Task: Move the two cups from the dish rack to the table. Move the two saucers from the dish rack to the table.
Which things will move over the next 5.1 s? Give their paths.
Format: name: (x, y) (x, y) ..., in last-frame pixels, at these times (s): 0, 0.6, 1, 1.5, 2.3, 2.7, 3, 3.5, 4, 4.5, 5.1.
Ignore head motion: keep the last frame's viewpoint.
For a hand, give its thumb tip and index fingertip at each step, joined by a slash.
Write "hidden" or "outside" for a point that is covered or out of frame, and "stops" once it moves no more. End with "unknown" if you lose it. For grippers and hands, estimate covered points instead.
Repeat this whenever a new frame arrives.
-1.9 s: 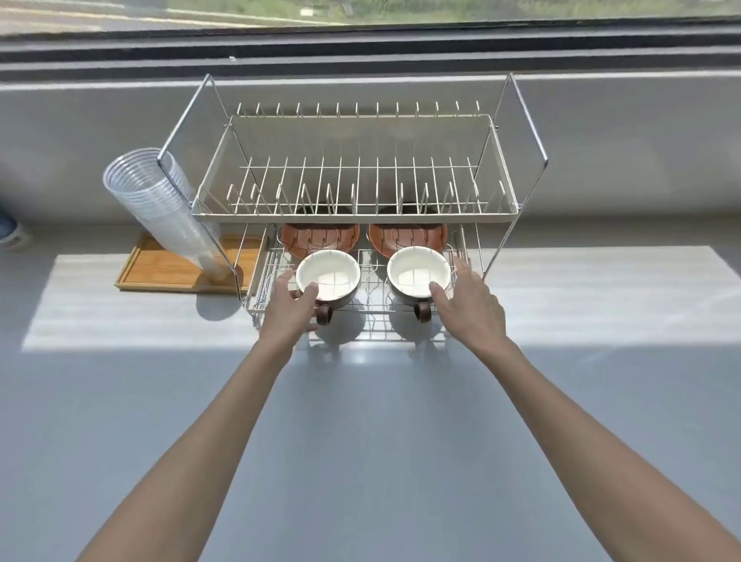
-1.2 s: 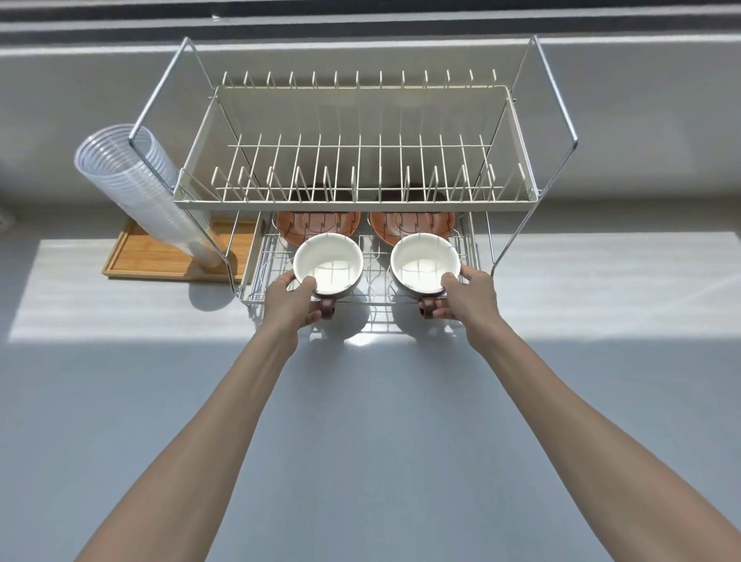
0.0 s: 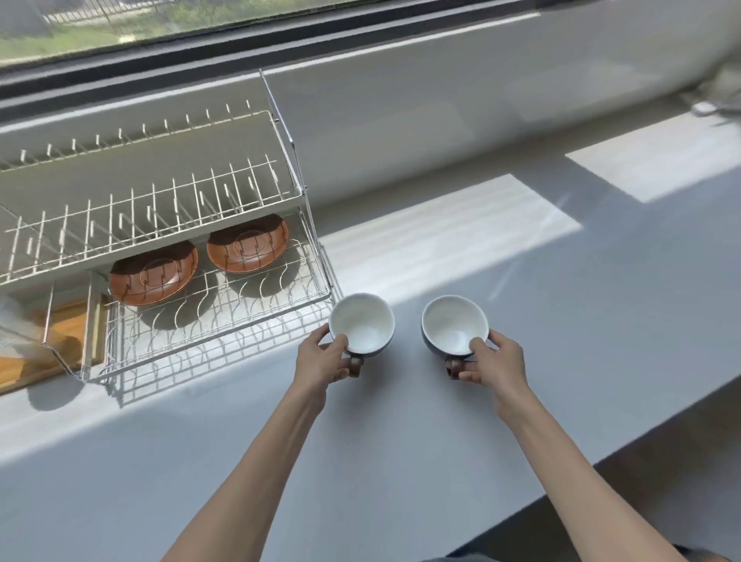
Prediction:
brown cup with white interior: (361, 326) (396, 307) stops
brown cup with white interior: (454, 327) (472, 316) stops
brown saucer: (248, 243) (248, 243) (248, 243) (248, 243) (248, 243) (248, 243) (248, 243) (241, 239) (241, 262) (255, 321) (354, 411)
left hand: (341, 347)/(336, 325) (378, 325)/(376, 308) (377, 329)/(377, 312) (366, 333)/(360, 323) (202, 341)/(191, 312) (210, 302)/(194, 276) (228, 276)/(218, 274) (226, 260)/(204, 262) (227, 267)/(196, 262) (228, 323)/(189, 312) (323, 408)/(294, 382)
right hand: (476, 350)/(466, 332) (493, 335)/(483, 318) (490, 333)/(481, 319) (468, 330)/(486, 321) (266, 325)/(265, 291) (246, 283)/(252, 252) (253, 250)/(266, 236) unknown

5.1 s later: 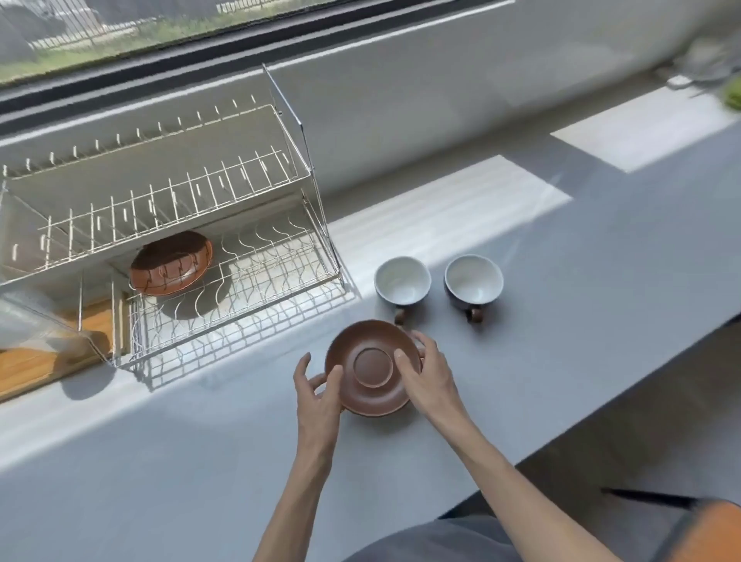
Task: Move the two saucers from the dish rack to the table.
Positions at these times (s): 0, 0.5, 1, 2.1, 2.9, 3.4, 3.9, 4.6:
brown saucer: (372, 367) (452, 376) (464, 381) stops
brown saucer: (171, 263) (171, 263) (171, 263) (171, 263) (171, 263) (182, 269) (193, 275) (260, 320)
left hand: (344, 365)/(314, 349) (429, 368)/(400, 346) (443, 376)/(417, 351) (203, 351)/(196, 328) (122, 269)/(91, 257) unknown
right hand: (398, 350)/(412, 330) (486, 363)/(501, 352) (497, 366)/(513, 356) (263, 311)/(269, 289) (194, 246)/(201, 213) unknown

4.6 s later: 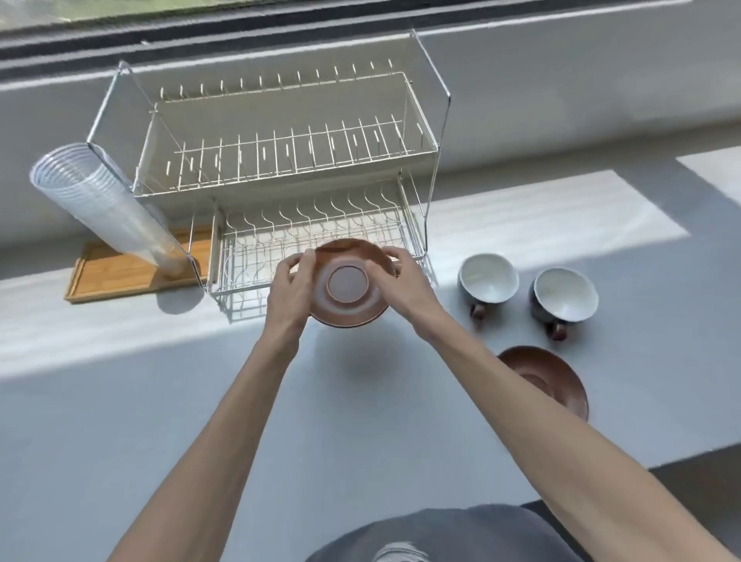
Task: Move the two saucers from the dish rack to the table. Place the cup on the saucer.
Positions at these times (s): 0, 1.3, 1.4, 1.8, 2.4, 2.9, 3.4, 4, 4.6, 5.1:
brown cup with white interior: (564, 297) (564, 297) (564, 297) (564, 297) (564, 297) (564, 297) (559, 302) (570, 351) (551, 386) (551, 387)
brown saucer: (347, 283) (425, 372) stops
left hand: (309, 248)/(310, 256) (412, 334)/(410, 338) (416, 334)/(415, 341) (426, 347)/(410, 344) (534, 303)/(523, 271) (559, 273)/(560, 281) (549, 268)/(547, 283) (544, 313)/(562, 327) (519, 348)/(535, 363) (534, 357)/(528, 367)
right hand: (364, 262)/(377, 252) (452, 366)/(459, 354) (452, 368)/(458, 354) (457, 370)/(459, 359) (588, 297)/(602, 275) (600, 277)/(587, 287) (615, 284)/(590, 292) (626, 343)/(600, 344) (600, 381)/(576, 375) (592, 383)/(578, 380)

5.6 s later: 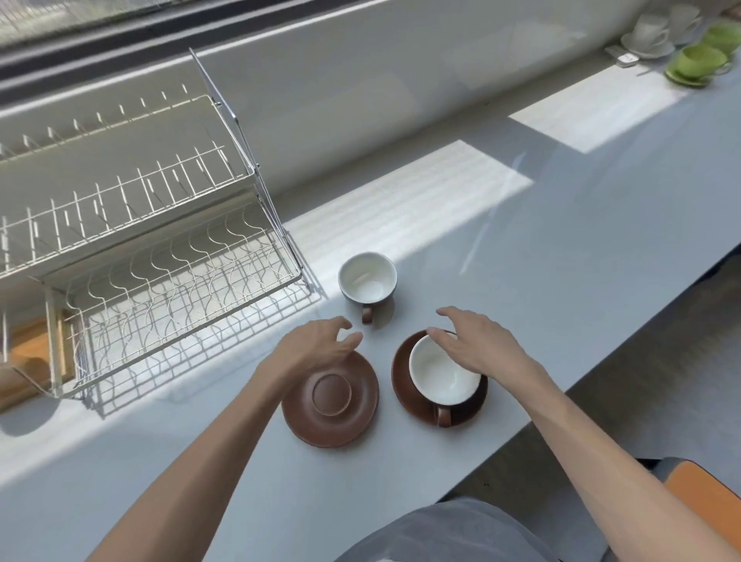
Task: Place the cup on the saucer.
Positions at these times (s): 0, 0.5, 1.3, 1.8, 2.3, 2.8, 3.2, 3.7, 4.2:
brown cup with white interior: (367, 280) (367, 280) (361, 292) (334, 336) (326, 381) (323, 394) (324, 392) (325, 388) (318, 385)
left hand: (358, 331)/(351, 323) (353, 291)/(331, 257) (328, 277)/(340, 285) (291, 318)/(311, 325) (280, 363)/(303, 371) (282, 374)/(302, 382) (280, 380)/(285, 379) (289, 381)/(294, 381) (283, 394)/(287, 391)
right hand: (432, 325)/(441, 306) (377, 281)/(388, 245) (375, 264)/(379, 271) (352, 311)/(360, 309) (341, 355)/(349, 348) (339, 367)/(340, 360) (363, 377)/(366, 359) (360, 373)/(357, 365) (349, 360)/(348, 371)

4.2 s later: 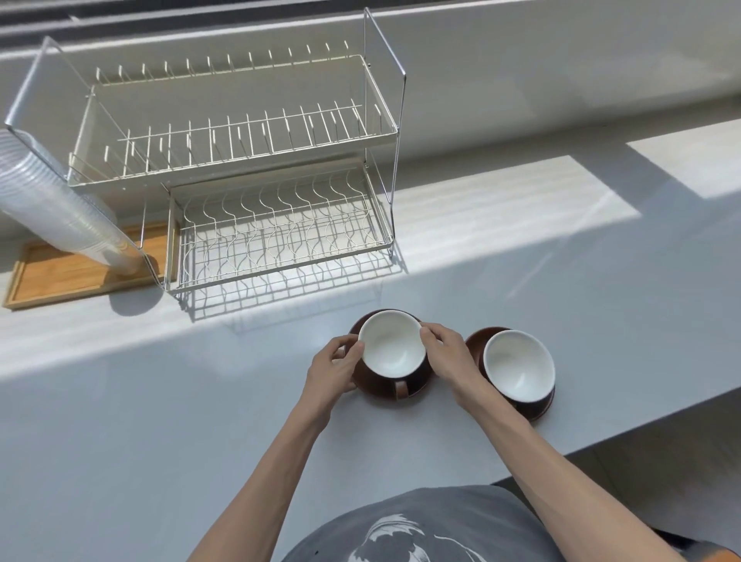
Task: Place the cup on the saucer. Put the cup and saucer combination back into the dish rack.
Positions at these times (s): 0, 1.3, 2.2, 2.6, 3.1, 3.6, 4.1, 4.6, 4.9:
brown cup with white interior: (393, 345) (335, 222) (323, 196) stops
brown cup with white interior: (519, 367) (519, 367) (519, 367) (519, 367) (519, 367) (519, 367) (513, 368) (502, 364) (466, 354)
brown saucer: (508, 377) (508, 377) (508, 377) (508, 377) (508, 377) (508, 377) (499, 380) (490, 378) (457, 368)
brown saucer: (390, 357) (338, 242) (325, 214) stops
left hand: (362, 343)/(364, 342) (306, 217)/(305, 215) (298, 195)/(293, 198) (307, 212)/(303, 213) (358, 269)/(351, 248) (474, 334)/(459, 301) (500, 352)/(486, 337) (486, 351)/(480, 341) (446, 343)/(445, 333)
right hand: (426, 331)/(419, 343) (369, 207)/(368, 219) (355, 187)/(351, 201) (348, 196)/(354, 191) (396, 255)/(399, 230) (509, 323)/(525, 296) (553, 363)/(544, 351) (543, 361)/(530, 348) (504, 344)/(489, 331)

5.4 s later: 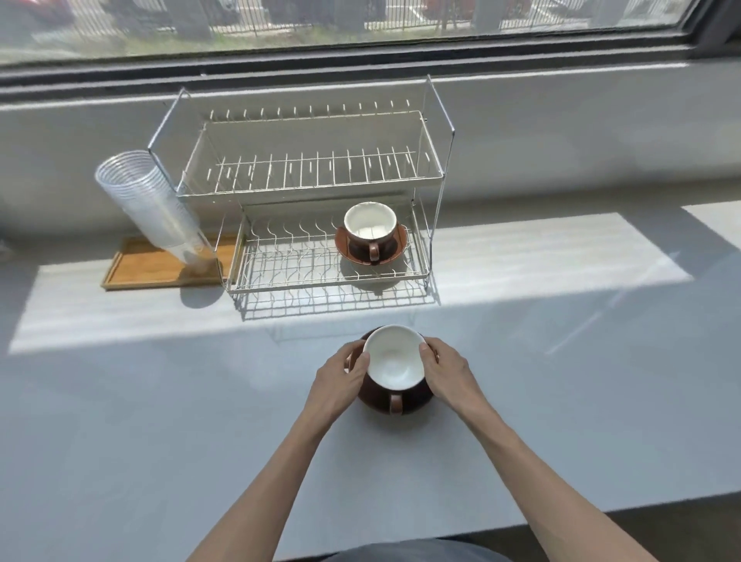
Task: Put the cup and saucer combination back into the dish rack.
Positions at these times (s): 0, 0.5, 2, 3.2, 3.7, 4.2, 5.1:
brown cup with white interior: (395, 359) (329, 324) (288, 239) (286, 233) stops
brown saucer: (394, 375) (334, 343) (293, 259) (290, 249) stops
left hand: (370, 351)/(374, 341) (297, 316)/(301, 310) (261, 231)/(260, 232) (351, 221)/(341, 213) (363, 230)/(346, 229) (357, 235)/(351, 238) (253, 223)/(238, 226)
right hand: (425, 343)/(417, 340) (354, 301)/(348, 308) (311, 218)/(319, 239) (379, 221)/(393, 216) (398, 221)/(401, 220) (394, 221)/(404, 217) (301, 215)/(316, 229)

